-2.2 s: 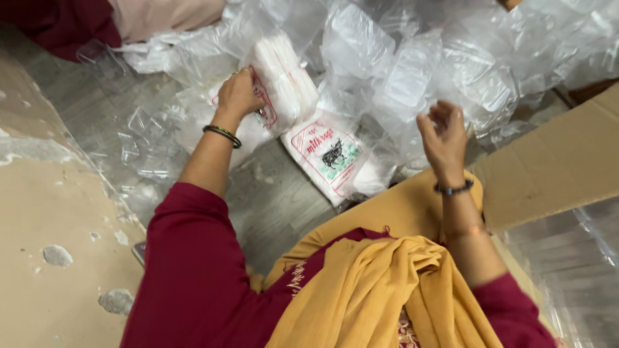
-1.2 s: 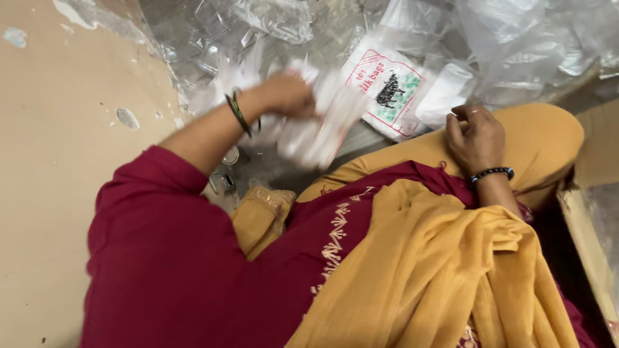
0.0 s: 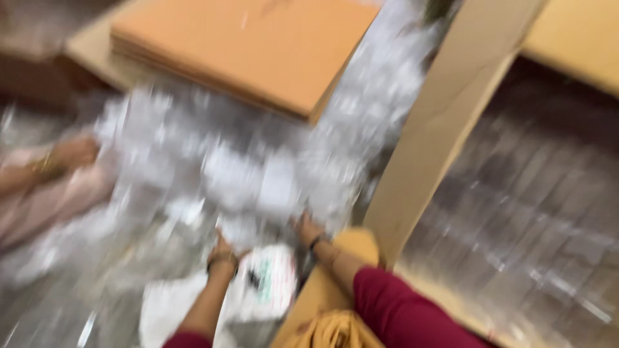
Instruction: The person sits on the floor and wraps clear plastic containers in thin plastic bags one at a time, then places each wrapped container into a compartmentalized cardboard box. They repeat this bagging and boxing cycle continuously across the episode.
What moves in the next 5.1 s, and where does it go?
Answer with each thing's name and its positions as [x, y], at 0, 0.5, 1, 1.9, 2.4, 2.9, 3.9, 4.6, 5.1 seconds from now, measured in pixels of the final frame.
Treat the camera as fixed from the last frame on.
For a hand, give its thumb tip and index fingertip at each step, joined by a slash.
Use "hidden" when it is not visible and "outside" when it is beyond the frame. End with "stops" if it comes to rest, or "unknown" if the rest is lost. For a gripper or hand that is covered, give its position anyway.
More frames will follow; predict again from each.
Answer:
bunch of thin white plastic bags: [174, 307] [174, 307] [174, 307] [323, 345] outside outside outside [327, 332] [326, 330]
thin clear plastic bag: hidden hidden hidden [376, 265] [396, 327] outside [393, 270] [367, 274] [351, 272]
left hand: [257, 247]/[212, 217] [271, 222]/[244, 208] [181, 250]/[142, 242] [321, 244]/[313, 220] [410, 296]/[410, 302] [424, 300]/[416, 314] [379, 239]/[381, 243] [324, 251]/[315, 260] [324, 250]/[323, 262]
right hand: [282, 218]/[291, 201] [299, 196]/[305, 175] [301, 229]/[305, 218] [425, 292]/[417, 277] outside/[485, 339] outside [424, 280]/[418, 283] [361, 281]/[357, 267] [369, 273]/[369, 270]

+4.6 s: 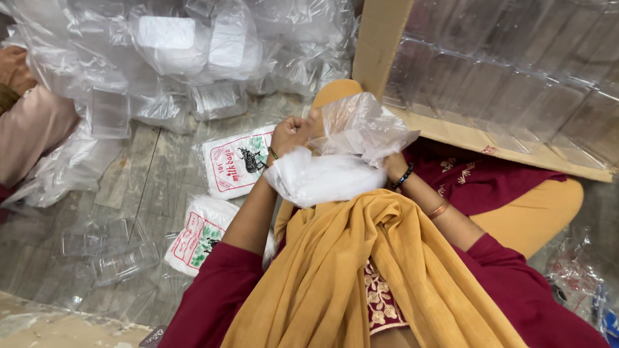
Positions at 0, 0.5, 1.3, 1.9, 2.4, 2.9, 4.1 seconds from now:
bunch of thin white plastic bags: [319, 179] [326, 180] [307, 158] [330, 89] [373, 89] [385, 129] [414, 153]
thin clear plastic bag: [366, 128] [349, 130] [287, 80] hidden hidden hidden hidden
clear plastic container: [350, 121] [345, 121] [284, 75] hidden hidden hidden hidden
left hand: [314, 114]/[309, 126] [317, 116]/[320, 128] [275, 94]/[279, 106] [270, 13]/[276, 14] outside [394, 64]/[397, 57] [449, 122]/[444, 124]
right hand: [361, 136]/[356, 124] [368, 126]/[369, 123] [284, 45]/[289, 55] [322, 163]/[365, 58] [358, 119]/[357, 92] [403, 101]/[402, 89] [490, 125]/[486, 122]

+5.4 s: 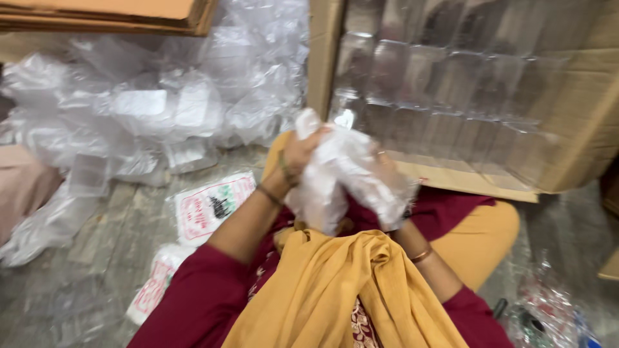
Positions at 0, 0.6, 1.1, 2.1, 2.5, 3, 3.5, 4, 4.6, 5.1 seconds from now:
bunch of thin white plastic bags: [314, 184] [286, 216] [204, 161] [303, 161] [341, 187] [380, 204] [455, 194] [443, 232] [328, 214] [260, 119]
thin clear plastic bag: [372, 179] [297, 183] [192, 109] [158, 62] stops
clear plastic container: hidden [291, 180] [184, 95] [158, 60] stops
thin clear plastic bag: hidden hidden hidden [320, 157] [369, 179] [414, 212] [510, 158] [522, 226] [376, 199] [239, 63]
clear plastic container: hidden hidden hidden hidden hidden hidden hidden hidden [372, 189] [236, 51]
left hand: [334, 137]/[340, 132] [289, 175]/[302, 176] [164, 86]/[183, 89] [313, 136]/[312, 123] [359, 151]/[359, 154] [404, 168]/[404, 174] [495, 130]/[495, 130] [480, 191]/[479, 195] [351, 180]/[363, 183] [225, 53]/[240, 70]
right hand: [361, 164]/[353, 170] [308, 173]/[310, 176] [295, 167]/[302, 164] [340, 125]/[336, 134] [387, 147]/[382, 151] [442, 172]/[435, 176] [549, 138]/[546, 144] [517, 221]/[507, 220] [389, 151]/[388, 159] [339, 138]/[342, 135]

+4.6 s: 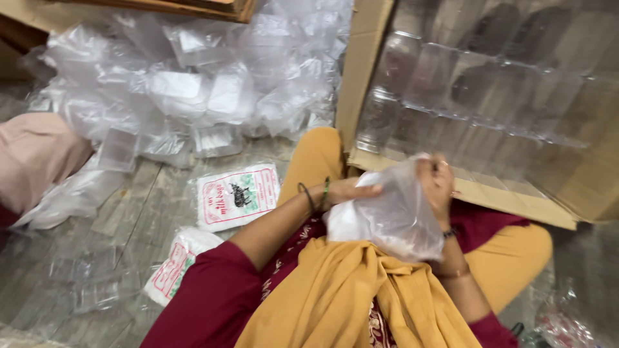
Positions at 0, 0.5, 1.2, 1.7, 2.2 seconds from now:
bunch of thin white plastic bags: [350, 217] [289, 112] [369, 128] [373, 130] [332, 106]
thin clear plastic bag: [404, 208] [276, 54] [273, 35] stops
clear plastic container: [401, 198] [274, 41] [274, 28] stops
large cardboard box of clear containers: [488, 92] [488, 92] [508, 21] [513, 10] [503, 49]
left hand: [379, 186]/[388, 189] [262, 42]/[274, 61] [373, 106]/[371, 95] [373, 127]/[366, 97] [360, 64]/[339, 63]
right hand: [421, 160]/[419, 168] [372, 141]/[374, 138] unknown

